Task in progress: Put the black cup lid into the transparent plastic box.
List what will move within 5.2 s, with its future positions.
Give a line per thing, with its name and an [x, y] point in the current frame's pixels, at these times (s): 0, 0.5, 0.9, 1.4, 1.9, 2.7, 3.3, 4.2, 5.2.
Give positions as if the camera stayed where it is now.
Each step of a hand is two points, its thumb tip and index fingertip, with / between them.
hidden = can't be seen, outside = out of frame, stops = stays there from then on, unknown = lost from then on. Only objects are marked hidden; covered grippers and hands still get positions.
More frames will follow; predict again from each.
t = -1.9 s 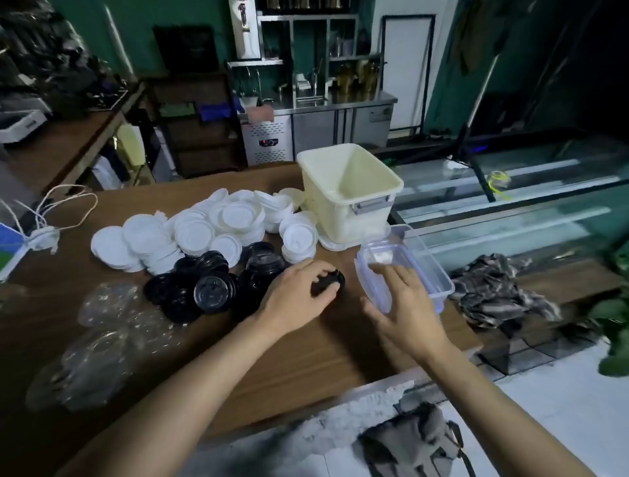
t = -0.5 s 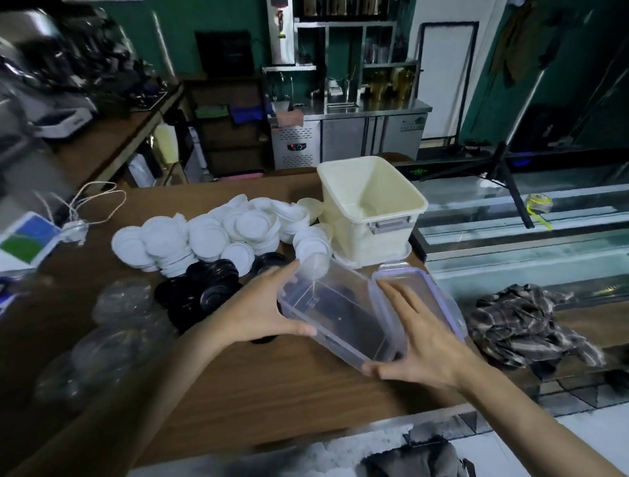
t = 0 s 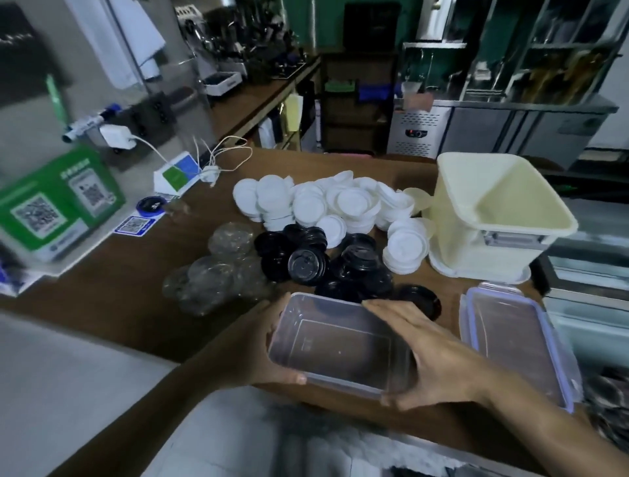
stack of black cup lids: [339, 289] [339, 289] [335, 280] [330, 270] [332, 260] [360, 281] [356, 342] hidden hidden
black cup lid: hidden hidden hidden hidden hidden [318, 256] [325, 302] [361, 341] [359, 340]
stack of black cup lids: [360, 260] [360, 260] [360, 260] [360, 260] [360, 260] [360, 260] [360, 260] [360, 260] [362, 241]
stack of black cup lids: hidden hidden hidden hidden hidden hidden hidden [379, 279] [384, 267]
left hand: [308, 378]/[304, 294] [308, 357]/[300, 287] [288, 280]/[291, 259] [299, 276]/[299, 270] [315, 252]/[318, 251] [312, 269]/[310, 264] [307, 297]/[322, 274] [350, 319]/[354, 315] [362, 254]/[366, 217]
right hand: [380, 401]/[365, 298] [385, 385]/[366, 284] [335, 286]/[335, 252] [319, 277]/[320, 250] [313, 278]/[333, 230] [345, 303]/[363, 253] [370, 345]/[352, 312] [380, 334]/[378, 305] [370, 280]/[380, 249]

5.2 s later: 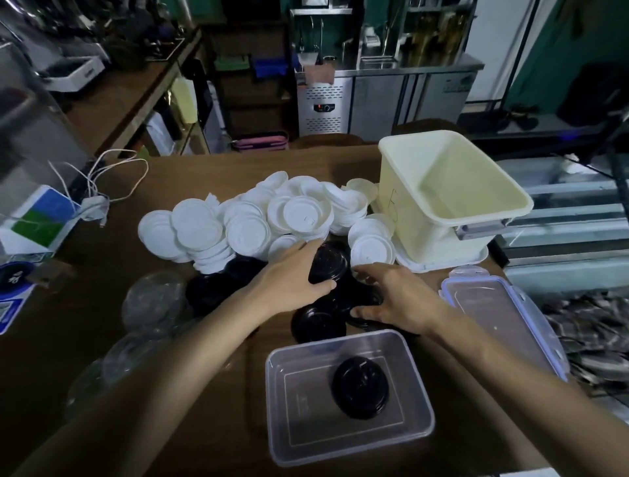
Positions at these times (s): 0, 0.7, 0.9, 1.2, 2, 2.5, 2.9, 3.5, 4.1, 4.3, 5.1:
stack of black cup lids: [328, 264] [306, 301] [342, 348] [366, 382] [367, 396] hidden hidden hidden hidden hidden hidden
stack of black cup lids: [364, 290] [352, 288] [370, 293] [393, 301] [405, 359] [360, 396] [354, 394] [366, 405] [366, 405] [366, 405] hidden
stack of black cup lids: [271, 292] [271, 292] [271, 292] [271, 292] [271, 292] [267, 293] [268, 284] [315, 297] [368, 338] [374, 355] [363, 362]
black cup lid: [317, 325] [317, 325] [317, 325] [317, 325] [317, 325] [317, 325] [317, 325] [317, 321] [316, 318] [321, 318] [291, 306]
left hand: [335, 281]/[325, 233] [316, 323]/[310, 265] [349, 383]/[348, 313] [367, 414]/[373, 337] [343, 399]/[346, 361] [272, 309]/[269, 274] [262, 291]/[266, 264] [296, 300]/[296, 276] [311, 329]/[322, 305] [325, 336]/[334, 306] [288, 305]/[299, 283]
right hand: [351, 309]/[351, 267] [350, 316]/[341, 264] [368, 326]/[358, 269] [390, 330]/[385, 261] [408, 397]/[382, 326] [370, 420]/[344, 364] [356, 429]/[343, 359] [316, 337]/[311, 262] [365, 380]/[350, 297] [367, 395]/[354, 312] [359, 406]/[343, 318]

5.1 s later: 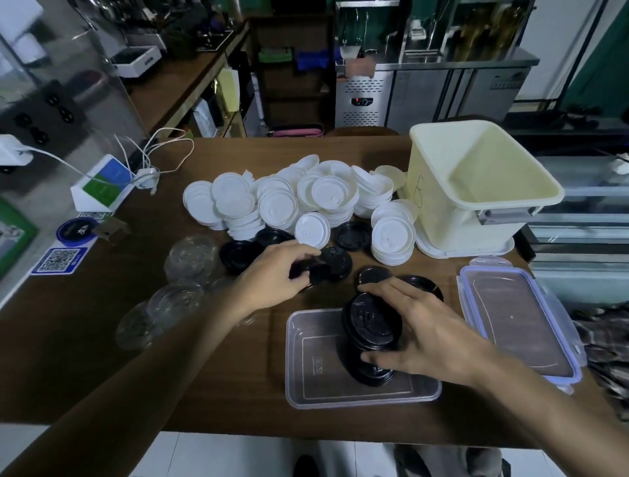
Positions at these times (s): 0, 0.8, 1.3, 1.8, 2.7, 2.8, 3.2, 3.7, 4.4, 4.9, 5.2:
black cup lid: [421, 290] [421, 290] [421, 290] [421, 290] [421, 290] [421, 290] [420, 294] [421, 274] [424, 300] [405, 326] [389, 351]
stack of black cup lids: [371, 321] [378, 356] [386, 361] hidden hidden hidden hidden hidden hidden hidden hidden
black cup lid: [311, 272] [325, 299] [354, 338] [385, 350] [382, 355] [382, 355] [382, 355] [382, 355] hidden hidden hidden
black cup lid: [374, 278] [374, 278] [374, 278] [374, 278] [374, 278] [374, 278] [379, 284] [364, 264] [385, 354] [379, 358] hidden
left hand: [308, 271]/[320, 252] [324, 303]/[334, 282] [369, 359]/[362, 310] [402, 376]/[385, 338] [383, 303]/[379, 295] [370, 286]/[373, 275] [382, 300]/[384, 267] [374, 280]/[370, 237] [399, 382]/[394, 326] [401, 391]/[380, 326] [364, 367]/[359, 310]
right hand: [364, 358]/[357, 282] [380, 388]/[370, 322] [383, 387]/[364, 328] [411, 370]/[397, 322] [433, 307]/[423, 277] [438, 310]/[423, 270] [414, 317]/[416, 266] [419, 304]/[422, 254] [426, 336]/[419, 268] [413, 361]/[394, 293] [395, 388]/[370, 316]

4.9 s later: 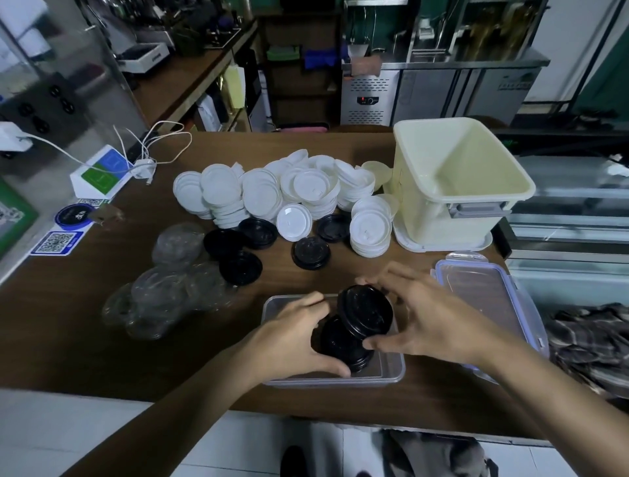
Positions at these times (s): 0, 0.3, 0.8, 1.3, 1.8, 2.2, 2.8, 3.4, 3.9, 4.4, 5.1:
black cup lid: [366, 311] [351, 335] [353, 340] [360, 336] [360, 338] [360, 338] [360, 338] [360, 338] [360, 338] hidden hidden
black cup lid: [311, 253] [311, 253] [311, 253] [311, 253] [309, 251] [315, 253] [288, 266] [292, 261] [331, 306] [360, 337] hidden
black cup lid: [332, 227] [332, 227] [332, 227] [332, 227] [332, 227] [332, 227] [327, 227] [327, 240] [366, 259] [395, 284] [368, 331]
left hand: [355, 370]/[346, 311] [325, 348]/[327, 296] [321, 345]/[328, 316] [325, 324]/[331, 304] [304, 261]/[308, 240] [318, 264]/[322, 234] [293, 276]/[298, 243] [297, 275]/[302, 233] [336, 326]/[346, 276] [370, 360]/[363, 311] [357, 359]/[358, 303]
right hand: [365, 341]/[353, 278] [350, 367]/[333, 300] [353, 370]/[340, 313] [347, 359]/[347, 306] [333, 270]/[335, 247] [334, 250]/[334, 227] [323, 236]/[327, 237] [334, 235]/[327, 227] [381, 247]/[368, 237] [416, 267]/[399, 263] [377, 307]/[366, 308]

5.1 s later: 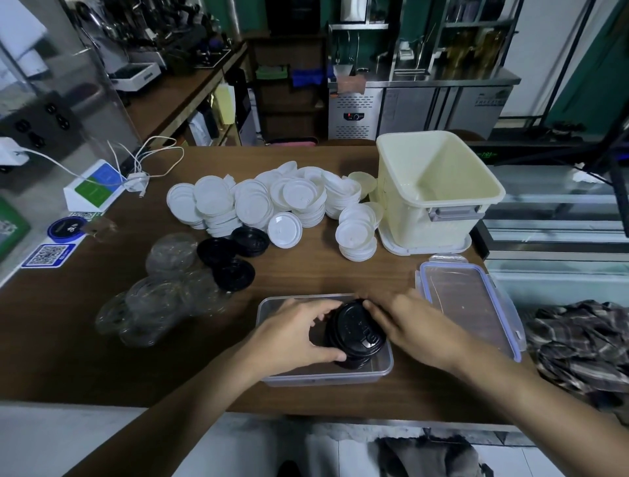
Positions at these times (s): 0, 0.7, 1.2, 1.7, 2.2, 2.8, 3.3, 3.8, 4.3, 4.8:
black cup lid: [233, 274] [233, 274] [233, 274] [233, 274] [233, 274] [236, 274] [251, 275] [254, 278] [255, 285] [255, 285]
stack of black cup lids: [250, 240] [250, 240] [250, 240] [250, 240] [250, 240] [253, 243] [253, 245] [273, 254] [283, 269] [290, 249]
left hand: [347, 354]/[346, 303] [341, 350]/[343, 303] [336, 335]/[342, 305] [337, 333]/[337, 302] [290, 296]/[294, 284] [241, 285]/[237, 254] [252, 293]/[249, 260] [255, 271]/[241, 256] [266, 274]/[267, 260] [287, 267]/[274, 262]
right hand: [364, 305]/[354, 306] [353, 360]/[343, 303] [345, 363]/[341, 306] [344, 362]/[339, 297] [312, 315]/[311, 267] [258, 261]/[252, 237] [261, 252]/[255, 248] [280, 260]/[278, 253] [297, 267]/[288, 258] [283, 275]/[290, 235]

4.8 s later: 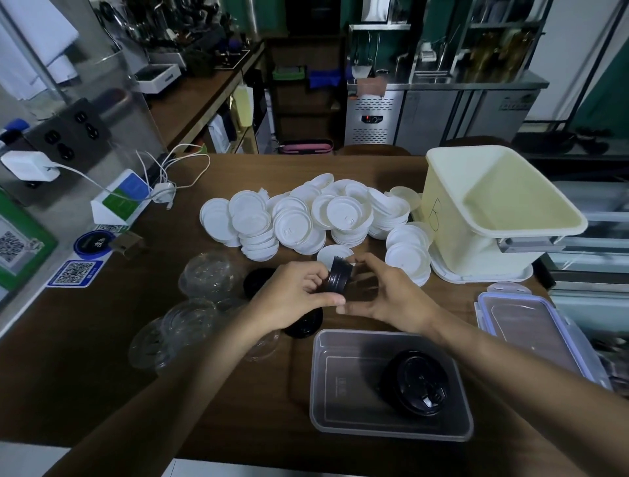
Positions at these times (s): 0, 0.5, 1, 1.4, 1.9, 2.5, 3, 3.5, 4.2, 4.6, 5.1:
stack of black cup lids: [338, 276] [377, 293] [440, 355] [432, 389] hidden hidden hidden hidden hidden hidden hidden
black cup lid: hidden [360, 291] [374, 319] [388, 353] [432, 380] [427, 379] [421, 377] stops
black cup lid: hidden hidden hidden [421, 319] [421, 319] [421, 319] [421, 319] [421, 319] [408, 314] [384, 298] [354, 297]
left hand: [344, 302]/[328, 296] [372, 310]/[359, 301] [358, 320]/[360, 299] [371, 346]/[378, 327] [423, 374]/[415, 351] [414, 365]/[409, 349] [409, 365]/[406, 348] [396, 343]/[397, 340] [341, 304]/[349, 296] [311, 326]/[311, 290] [314, 345]/[312, 291]
right hand: [339, 312]/[344, 264] [385, 323]/[385, 276] [441, 393]/[421, 318] [434, 425]/[423, 356] [443, 425]/[430, 337] [438, 407]/[432, 342] [432, 400]/[431, 343] [447, 380]/[436, 321] [443, 340]/[415, 322] [401, 304]/[398, 305] [369, 300]/[362, 294]

